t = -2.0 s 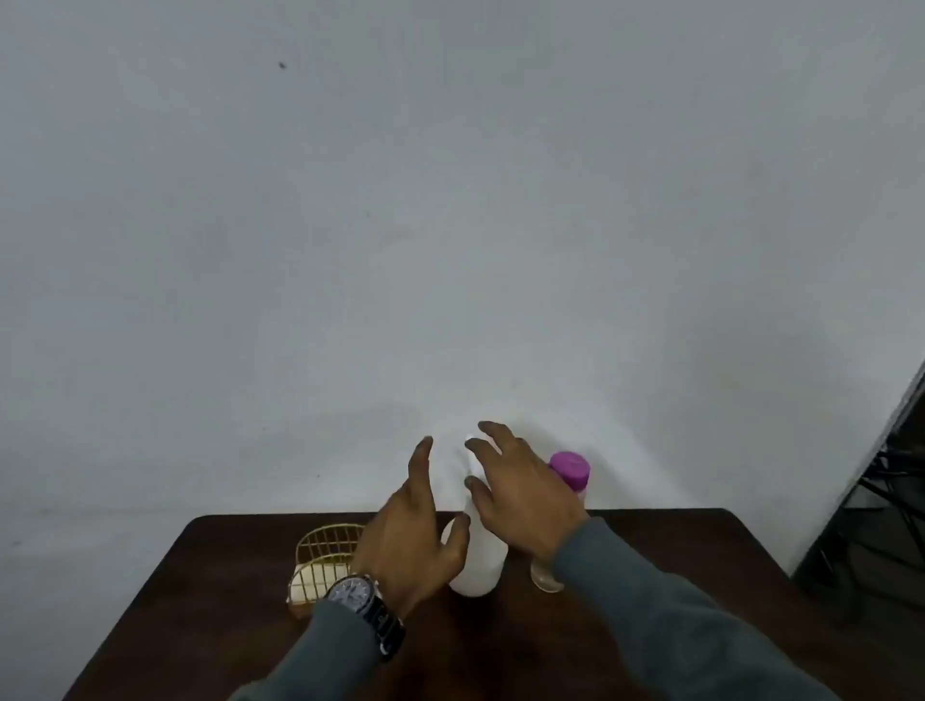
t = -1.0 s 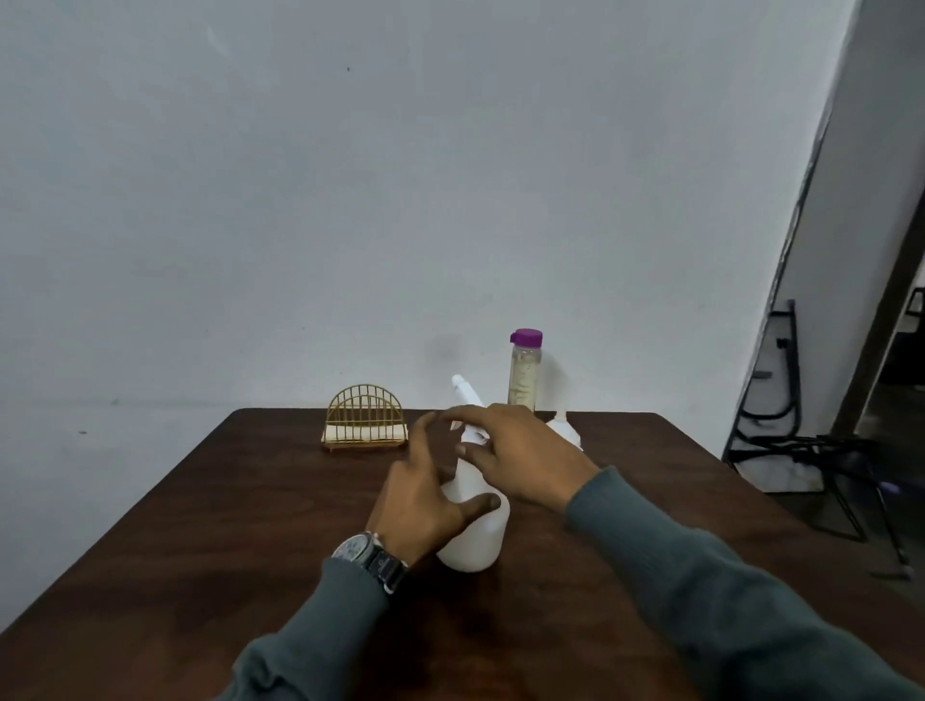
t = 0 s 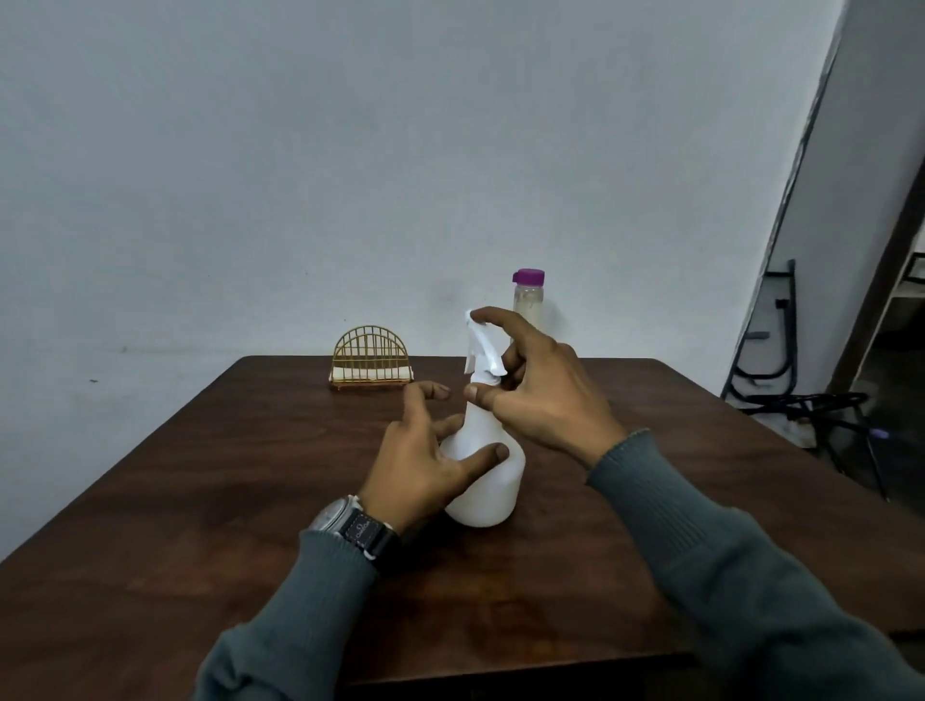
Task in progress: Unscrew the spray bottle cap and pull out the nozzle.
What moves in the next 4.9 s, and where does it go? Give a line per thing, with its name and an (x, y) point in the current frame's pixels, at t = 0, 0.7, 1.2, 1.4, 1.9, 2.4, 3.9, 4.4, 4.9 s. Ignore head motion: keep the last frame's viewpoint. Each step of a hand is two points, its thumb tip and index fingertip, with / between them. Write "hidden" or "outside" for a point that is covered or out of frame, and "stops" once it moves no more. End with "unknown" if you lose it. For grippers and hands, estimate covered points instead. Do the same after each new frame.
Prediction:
white plastic spray bottle body: (483, 470) (486, 510) (487, 507) (488, 510) (487, 516) (480, 517) (470, 519) hidden hidden
white trigger nozzle with tube: (483, 351) (491, 365) (487, 364) (484, 364) (475, 366) (475, 375) (489, 379) hidden hidden
left hand: (506, 450)/(451, 393) (508, 481)/(438, 423) (506, 484)/(437, 428) (505, 484)/(438, 427) (510, 487)/(439, 425) (500, 495)/(441, 426) (502, 506)/(445, 435) unknown
right hand: (470, 384)/(473, 309) (463, 424)/(471, 303) (465, 419)/(492, 321) (460, 383)/(502, 348) (461, 387)/(492, 376) (469, 391)/(486, 385) (500, 404)/(483, 379) unknown

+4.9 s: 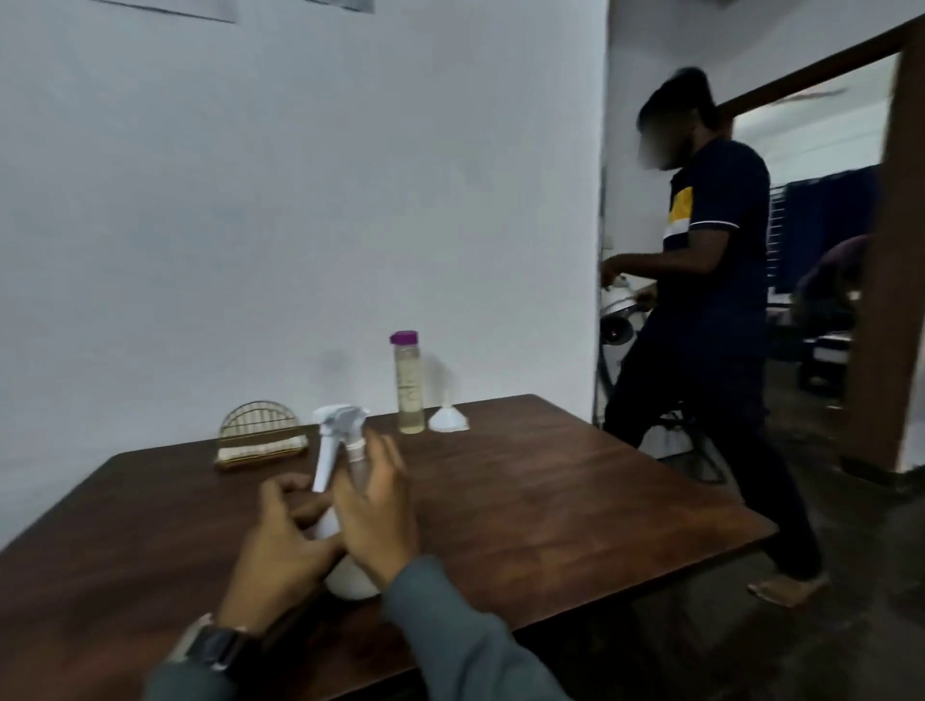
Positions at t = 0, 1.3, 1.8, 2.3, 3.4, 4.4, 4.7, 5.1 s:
white plastic spray bottle body: hidden hidden hidden hidden hidden (292, 506) (260, 496) (256, 497)

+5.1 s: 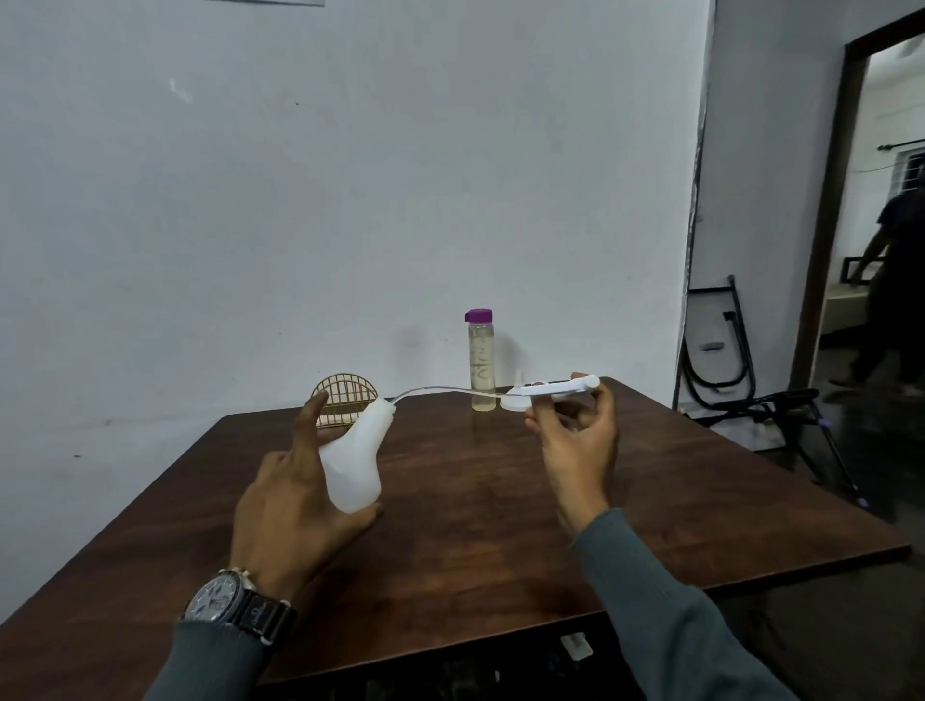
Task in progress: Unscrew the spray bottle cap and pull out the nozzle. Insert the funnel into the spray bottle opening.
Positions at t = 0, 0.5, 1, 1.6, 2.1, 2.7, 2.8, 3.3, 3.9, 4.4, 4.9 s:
white plastic spray bottle body: (351, 461) (354, 469) (367, 478) (380, 490) (372, 496) (405, 467) (406, 463) (408, 447) (408, 444) (412, 463) (414, 508)
white trigger nozzle with tube: (554, 387) (573, 385) (597, 390) (608, 413) (548, 413) (514, 456) stops
white plastic funnel: (516, 397) (516, 397) (516, 397) (516, 397) (516, 397) (516, 397) (516, 397) (516, 395) (527, 409) (553, 430) (546, 386)
left hand: (386, 511)/(322, 391) (387, 520)/(326, 402) (401, 531)/(344, 408) (420, 538)/(354, 420) (409, 528)/(335, 427) (431, 501)/(375, 404) (430, 496)/(380, 400) (428, 483)/(390, 398) (428, 484)/(393, 400) (436, 506)/(397, 415) (440, 558)/(395, 448)
right hand: (536, 395)/(570, 377) (551, 390)/(589, 378) (568, 391)/(602, 388) (575, 407)/(583, 428) (545, 432)/(555, 442) (512, 464)/(537, 463) (504, 458)/(534, 456) (510, 386)/(517, 356) (518, 408)/(525, 391) (545, 448)/(550, 413) (519, 399)/(535, 360)

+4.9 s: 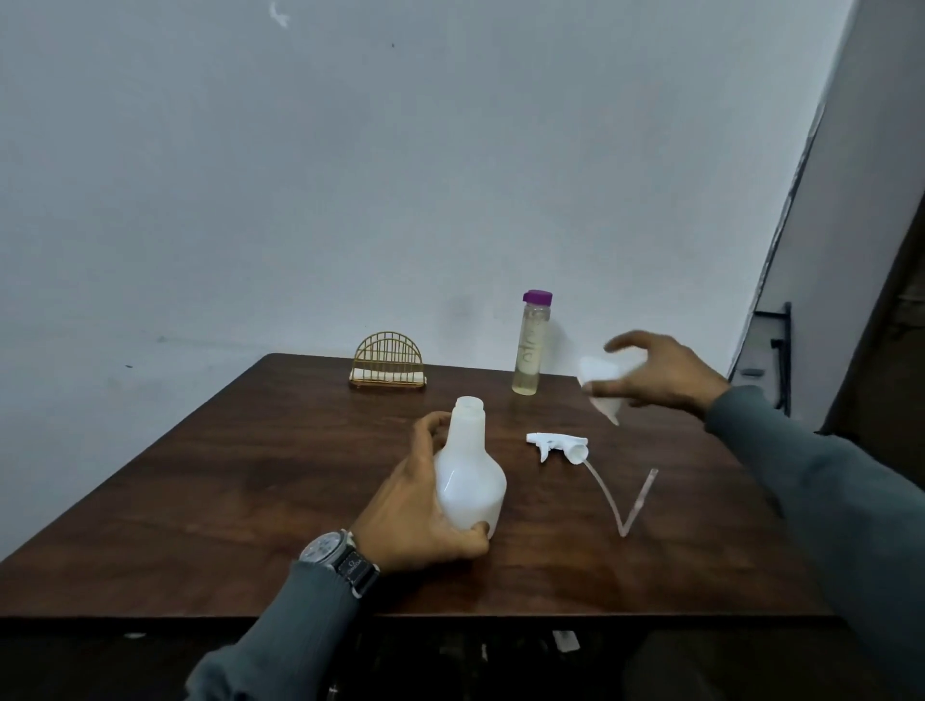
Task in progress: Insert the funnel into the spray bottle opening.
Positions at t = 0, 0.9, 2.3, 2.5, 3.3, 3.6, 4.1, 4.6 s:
white plastic spray bottle body: (470, 477) (468, 479) (464, 463) (464, 461) (460, 456) stops
white plastic funnel: (610, 380) (469, 382) hidden (575, 573) (501, 368) (496, 359) (471, 362) (459, 358)
left hand: (489, 530)/(458, 414) (488, 534)/(452, 417) (487, 516)/(448, 409) (487, 518)/(449, 409) (477, 506)/(435, 402) stops
right hand: (583, 389)/(603, 352) (500, 378)/(526, 332) unknown

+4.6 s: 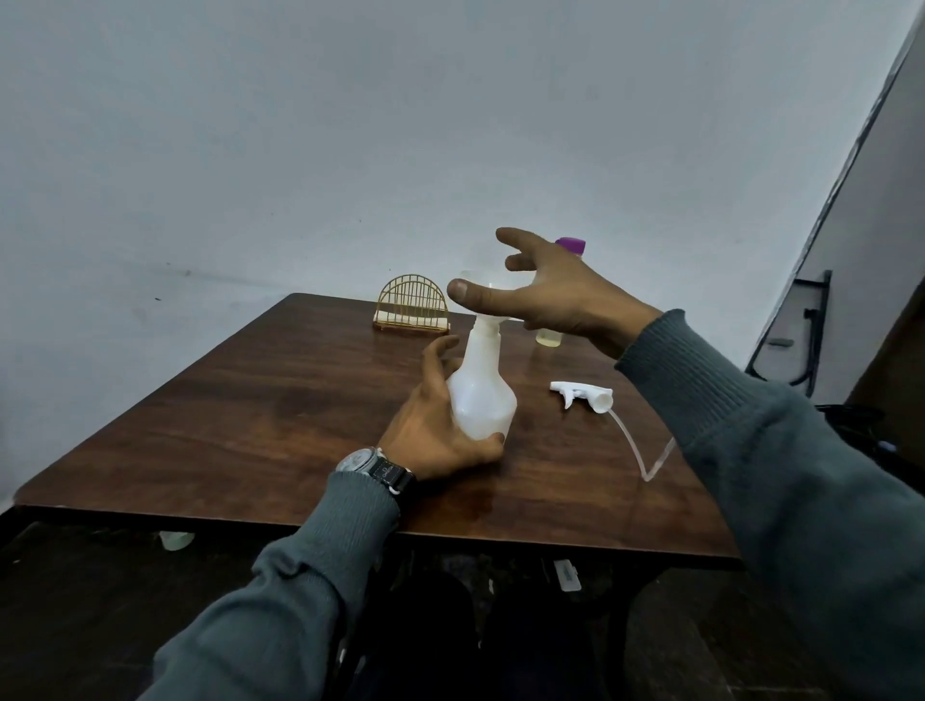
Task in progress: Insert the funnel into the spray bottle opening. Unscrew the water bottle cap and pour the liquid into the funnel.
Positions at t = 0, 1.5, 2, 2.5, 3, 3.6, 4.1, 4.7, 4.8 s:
white plastic spray bottle body: (483, 393) (486, 413) stops
white plastic funnel: (493, 293) (515, 303) stops
tall clear water bottle: (551, 331) (555, 286) (559, 281) (551, 103) (428, 265) (478, 355) (479, 353) (470, 365) (472, 364)
purple screw cap: (571, 246) (564, 243) (575, 237) (630, 1) (464, 103) (513, 227) (503, 202) (509, 202) (517, 206)
left hand: (504, 440)/(458, 337) (440, 346)/(422, 302) (423, 344)/(406, 301) (413, 251)/(390, 205) (520, 236)/(423, 154) (517, 342)/(470, 239) (516, 328)/(421, 205) (528, 332)/(449, 205) (534, 331)/(450, 203)
right hand: (455, 286)/(499, 230) (551, 265)/(564, 230) (558, 263)/(566, 230) (569, 57)/outside (419, 179)/(421, 91) (456, 237)/(476, 237) (460, 192)/(534, 239) (505, 205)/(448, 165) (530, 213)/(462, 160)

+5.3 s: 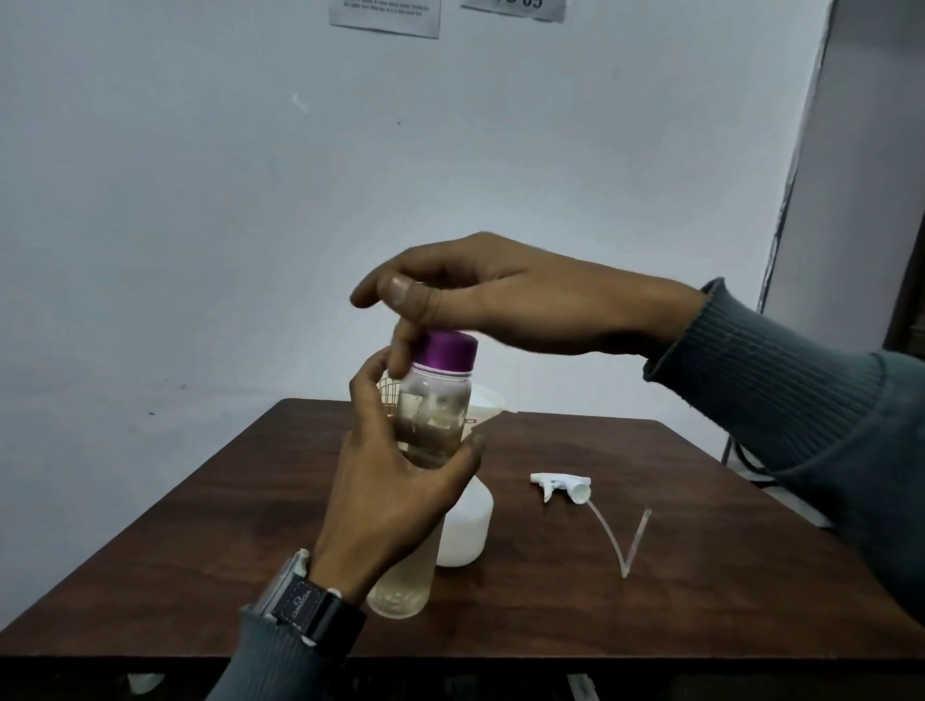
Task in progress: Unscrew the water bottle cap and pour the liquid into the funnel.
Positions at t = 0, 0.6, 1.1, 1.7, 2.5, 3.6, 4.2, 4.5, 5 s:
white plastic funnel: (486, 406) (486, 406) (486, 406) (486, 406) (486, 406) (453, 401) stops
tall clear water bottle: (419, 484) (423, 496) (429, 496) (430, 499) (404, 482) (367, 469) (350, 443) (356, 426) (369, 406)
purple screw cap: (445, 350) (451, 362) (448, 365) (452, 363) (472, 302) (531, 432) stops
left hand: (478, 440)/(405, 344) (480, 452)/(407, 358) (486, 454)/(424, 363) (485, 460)/(423, 367) (464, 445)/(401, 354) (422, 443)/(371, 366) (390, 440)/(372, 356) (382, 436)/(384, 349) (374, 424)/(392, 344)
right hand: (390, 285)/(366, 304) (413, 257)/(427, 318) (418, 329)/(425, 348) (421, 275)/(410, 317) (460, 283)/(449, 274) (494, 390)/(496, 420) (499, 392)/(500, 409) stops

